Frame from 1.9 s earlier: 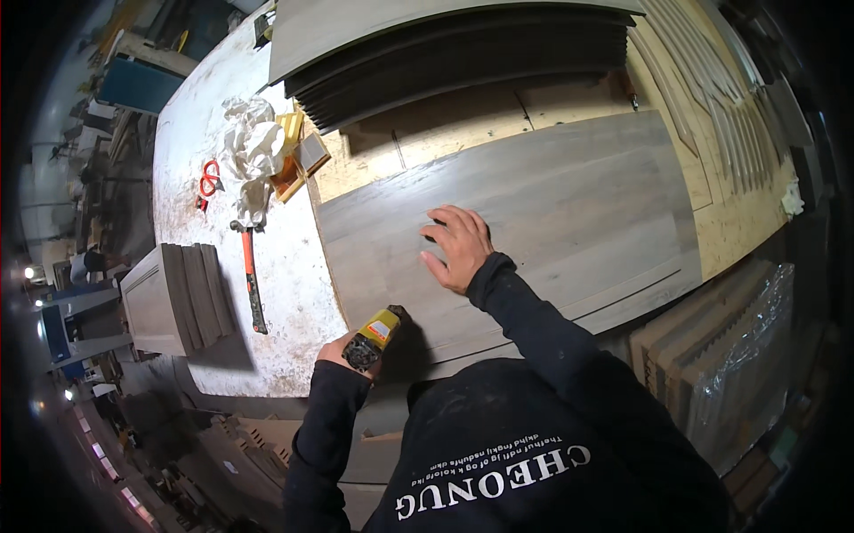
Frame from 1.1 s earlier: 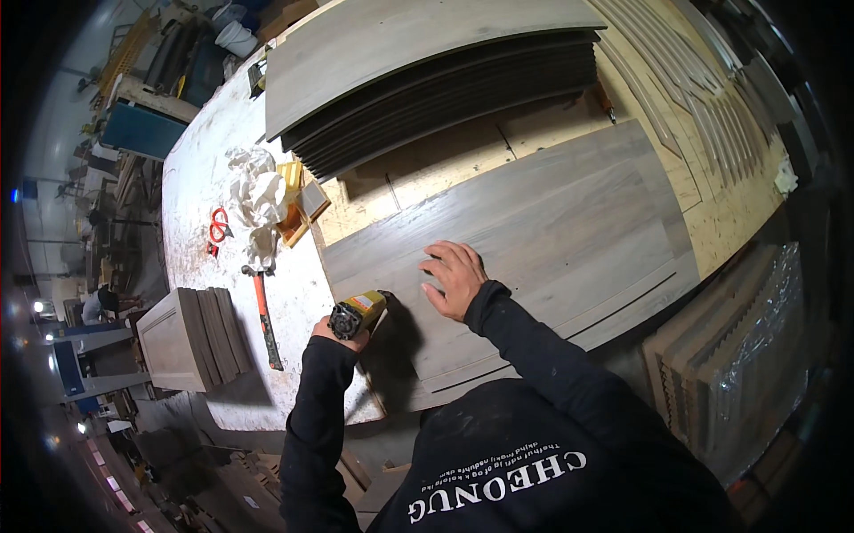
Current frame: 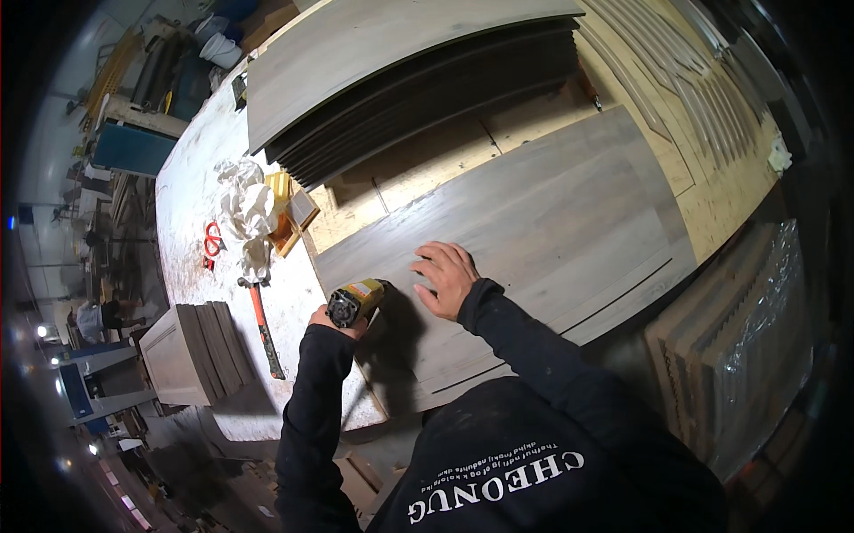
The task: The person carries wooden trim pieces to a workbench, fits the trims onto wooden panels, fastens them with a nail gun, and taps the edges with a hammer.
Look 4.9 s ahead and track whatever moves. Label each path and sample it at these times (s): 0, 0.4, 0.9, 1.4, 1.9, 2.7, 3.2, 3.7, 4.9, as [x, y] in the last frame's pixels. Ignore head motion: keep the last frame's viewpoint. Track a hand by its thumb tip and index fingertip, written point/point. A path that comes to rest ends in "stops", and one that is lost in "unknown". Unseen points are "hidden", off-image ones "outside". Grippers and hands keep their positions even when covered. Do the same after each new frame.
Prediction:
yellow and black nail gun: [356, 301] [364, 347] [523, 418] [505, 399] [477, 392] [471, 396] [475, 393] [540, 373] [625, 304]
left hand: [363, 322]/[354, 308] [378, 366]/[368, 350] [531, 439]/[514, 418] [525, 405]/[503, 398] [496, 396]/[477, 390] [488, 403]/[471, 392] [494, 400]/[475, 392] [554, 384]/[535, 376] [631, 325]/[618, 307]

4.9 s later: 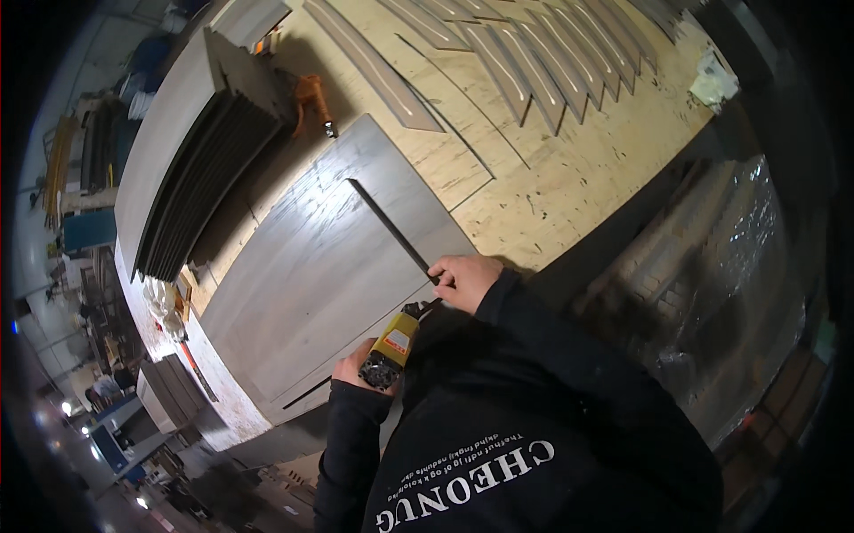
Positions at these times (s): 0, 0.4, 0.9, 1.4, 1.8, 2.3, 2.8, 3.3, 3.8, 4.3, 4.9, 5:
yellow and black nail gun: [392, 346] [391, 344] [380, 319] [387, 317] [189, 343] [339, 276] [343, 276] [304, 241] [311, 241] [290, 235] [255, 305] [243, 326]
left hand: [398, 368]/[383, 350] [398, 359]/[384, 345] [392, 338]/[379, 321] [398, 337]/[379, 323] [216, 354]/[182, 323] [345, 297]/[329, 275] [349, 293]/[335, 276] [320, 256]/[311, 251] [326, 262]/[312, 241] [311, 249]/[297, 240] [276, 319]/[261, 305] [267, 339]/[250, 321]
right hand: [440, 289]/[439, 274] [436, 289]/[436, 274] [436, 288]/[434, 273] [436, 290]/[434, 273] [400, 255]/[403, 235] [401, 256]/[408, 249] [402, 258]/[409, 251] [405, 258]/[412, 252] [402, 259]/[410, 253] [403, 256]/[411, 252] [385, 245]/[382, 214] [351, 244]/[342, 214]

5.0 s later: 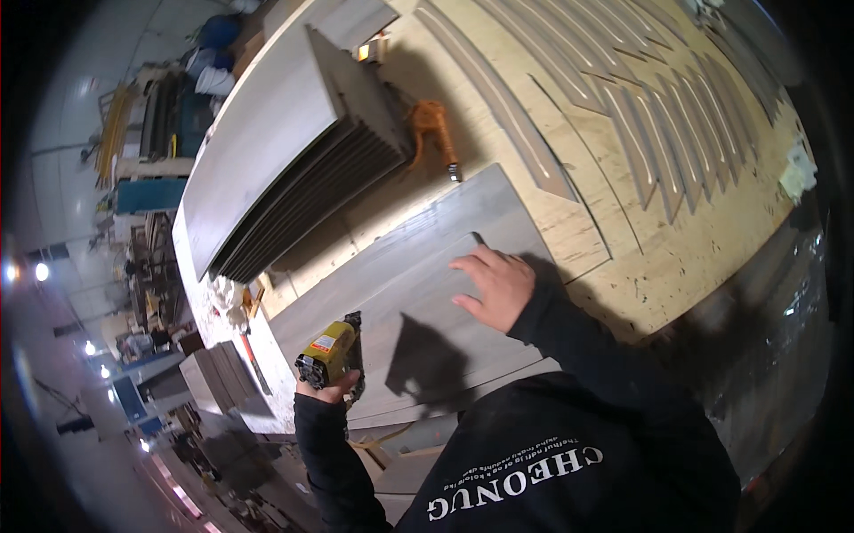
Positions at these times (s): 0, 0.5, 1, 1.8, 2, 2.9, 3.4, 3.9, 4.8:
yellow and black nail gun: [332, 353] [352, 334] [358, 326] [328, 387] [327, 380] [316, 328] [298, 355] hidden hidden
grey wooden door panel with trim: [424, 333] [424, 333] [424, 333] [424, 333] [424, 333] [424, 333] [424, 333] [434, 303] [367, 317]
left hand: [358, 370]/[339, 347] [362, 346]/[353, 336] [367, 340]/[359, 329] [336, 399]/[330, 387] [333, 394]/[326, 383] [319, 344]/[318, 327] [306, 363]/[301, 351] [300, 303]/[288, 293] [274, 328]/[264, 320]
right hand: [464, 296]/[460, 265] [405, 283]/[410, 277] [408, 281]/[413, 273] [419, 265]/[423, 261] [404, 269]/[407, 266] [360, 299]/[367, 298] [362, 294]/[370, 294] [477, 219]/[507, 200] [461, 216]/[467, 212]

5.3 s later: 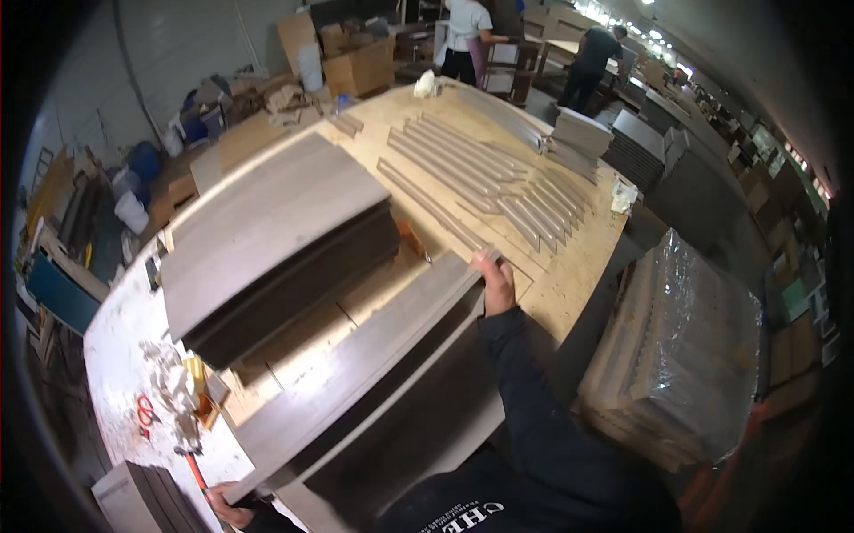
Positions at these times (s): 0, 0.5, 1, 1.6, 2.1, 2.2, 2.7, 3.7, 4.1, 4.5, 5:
grey wooden door panel with trim: [376, 393] [386, 392] [387, 386] [389, 387] [391, 387] [391, 390] [371, 384] [413, 431] [396, 411] [394, 399] [397, 398]
left hand: [218, 480]/[224, 476] [235, 472]/[235, 475] [234, 462]/[232, 465] [230, 474]/[234, 473] [225, 471]/[234, 469] [227, 471]/[236, 468] [222, 481]/[233, 474] [268, 494]/[284, 476] [265, 487]/[248, 466] [255, 468]/[229, 456] [254, 466]/[228, 456]
right hand: [482, 252]/[476, 253] [490, 268]/[486, 276] [487, 271]/[485, 280] [492, 277]/[488, 289] [496, 278]/[492, 288] [495, 279]/[491, 289] [493, 278]/[480, 280] [540, 292]/[517, 298] [505, 311]/[496, 298] [501, 296]/[495, 292] [507, 290]/[500, 295]

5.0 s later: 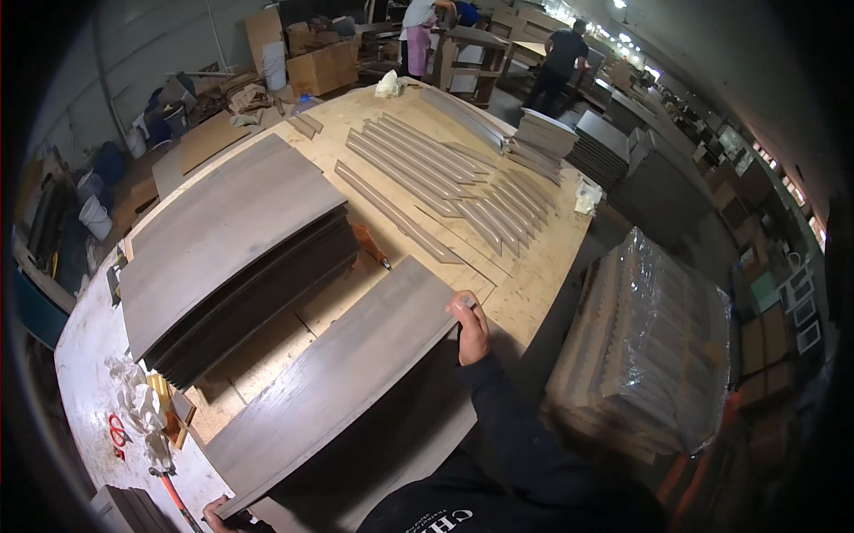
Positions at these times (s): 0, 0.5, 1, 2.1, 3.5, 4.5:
grey wooden door panel with trim: [355, 416] [356, 406] [356, 395] [360, 417] [275, 328] [287, 526]
left hand: [225, 488]/[199, 479] [213, 472]/[187, 466] [226, 409]/[197, 399] [343, 413]/[329, 402] [212, 528]/[212, 528] unknown
right hand: [460, 301]/[453, 306] [469, 299]/[471, 289] [448, 316]/[447, 312] [436, 358]/[449, 346] [448, 161]/[433, 116] [326, 440]/[336, 437]

